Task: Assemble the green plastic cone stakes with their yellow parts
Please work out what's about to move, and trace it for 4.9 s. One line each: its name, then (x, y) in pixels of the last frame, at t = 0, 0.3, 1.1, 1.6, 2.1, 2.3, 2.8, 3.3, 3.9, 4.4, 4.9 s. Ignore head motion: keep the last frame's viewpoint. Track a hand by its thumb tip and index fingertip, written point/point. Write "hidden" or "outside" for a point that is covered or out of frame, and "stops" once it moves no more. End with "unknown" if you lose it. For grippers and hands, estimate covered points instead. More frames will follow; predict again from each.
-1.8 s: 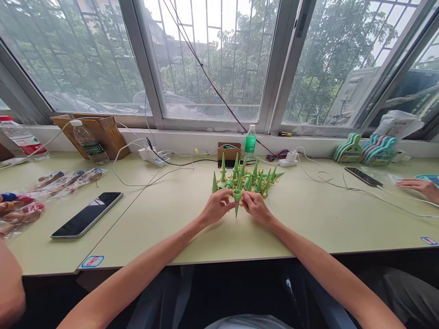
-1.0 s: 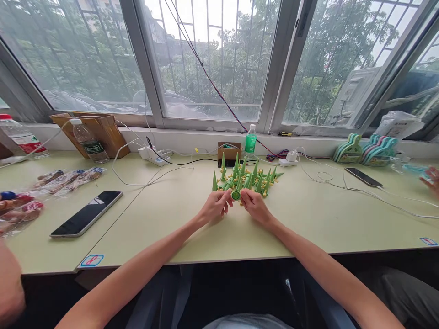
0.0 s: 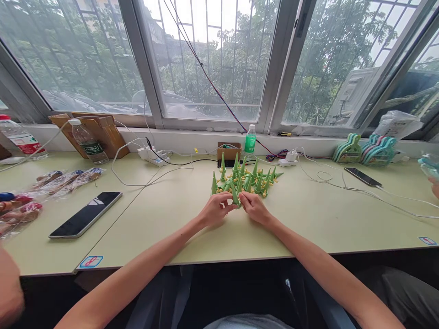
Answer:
left hand: (239, 205)/(236, 207) (239, 204)/(238, 204) (236, 200)/(233, 197) (233, 192)/(234, 208) (236, 198)/(234, 211) (236, 201)/(232, 206) (237, 202)/(237, 196) (237, 199)/(232, 202) (233, 192)/(234, 208) (237, 202)/(233, 207) (236, 200)/(236, 199)

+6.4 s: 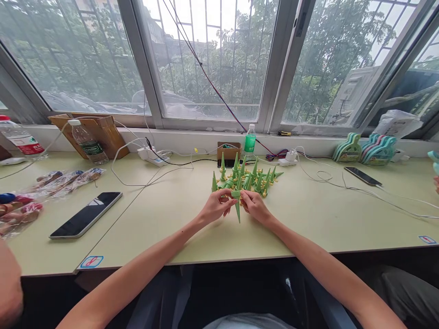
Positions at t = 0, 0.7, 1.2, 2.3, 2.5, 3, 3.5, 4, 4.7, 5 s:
green plastic cone stake: (237, 203) (235, 195) (235, 199) (231, 195) (230, 195) (229, 196) (228, 196) (227, 197) (230, 196) (231, 197)
left hand: (238, 200)/(236, 199) (233, 191)/(230, 200) (234, 194)/(234, 203) (235, 199)/(236, 198) stops
right hand: (240, 192)/(244, 203) (240, 192)/(241, 201) (239, 194)/(241, 203) (235, 201)/(241, 207) (234, 202)/(243, 207) (234, 201)/(243, 208) (233, 204)/(244, 210) (233, 204)/(243, 209) (233, 204)/(243, 208) (242, 190)/(246, 202)

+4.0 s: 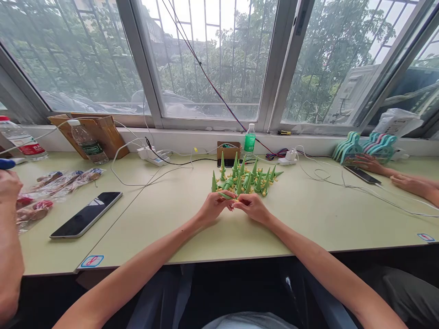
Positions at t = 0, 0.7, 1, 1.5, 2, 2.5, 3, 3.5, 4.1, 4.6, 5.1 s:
small yellow plastic part: hidden hidden hidden hidden hidden hidden hidden hidden hidden (222, 187) (236, 197)
left hand: (235, 200)/(235, 202) (236, 200)/(237, 197) (236, 199)/(235, 198) (232, 202)/(230, 201) (237, 208)/(232, 190) (228, 192)/(230, 190) (222, 199)/(229, 194) (224, 199)/(231, 197) (222, 198)/(227, 199) (225, 188)/(223, 190) (235, 200)/(235, 202)
right hand: (233, 204)/(243, 209) (233, 203)/(243, 207) (242, 190)/(246, 201) (243, 196)/(242, 198) (239, 199)/(237, 198) (238, 200)/(238, 202) (239, 200)/(239, 202) (238, 199)/(239, 203) (239, 200)/(239, 203) (236, 197)/(236, 198) (237, 197)/(235, 202)

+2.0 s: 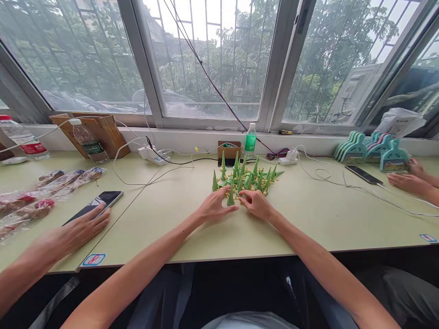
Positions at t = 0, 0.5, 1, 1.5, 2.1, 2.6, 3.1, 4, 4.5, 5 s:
small yellow plastic part: hidden hidden hidden hidden hidden (223, 186) (237, 196) (242, 192) (240, 192) (236, 194)
left hand: (238, 208)/(233, 189) (229, 192)/(230, 190) (223, 199)/(230, 193) (224, 199)/(231, 196) (223, 197)/(228, 199) (226, 188)/(223, 190) (236, 199)/(235, 201) (234, 198)/(231, 199) stops

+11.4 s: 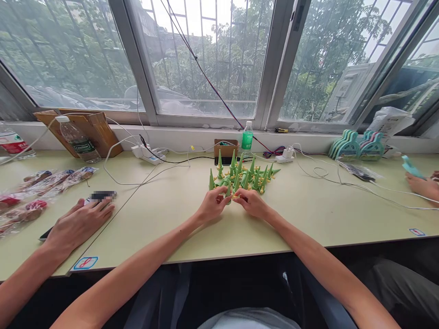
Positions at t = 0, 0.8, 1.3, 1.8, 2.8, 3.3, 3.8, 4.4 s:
left hand: (232, 197)/(231, 198) (233, 197)/(232, 198) (231, 198)/(232, 194) (221, 197)/(229, 187) (220, 192)/(224, 184) (219, 196)/(221, 194) (221, 191)/(222, 187) (215, 186)/(213, 186)

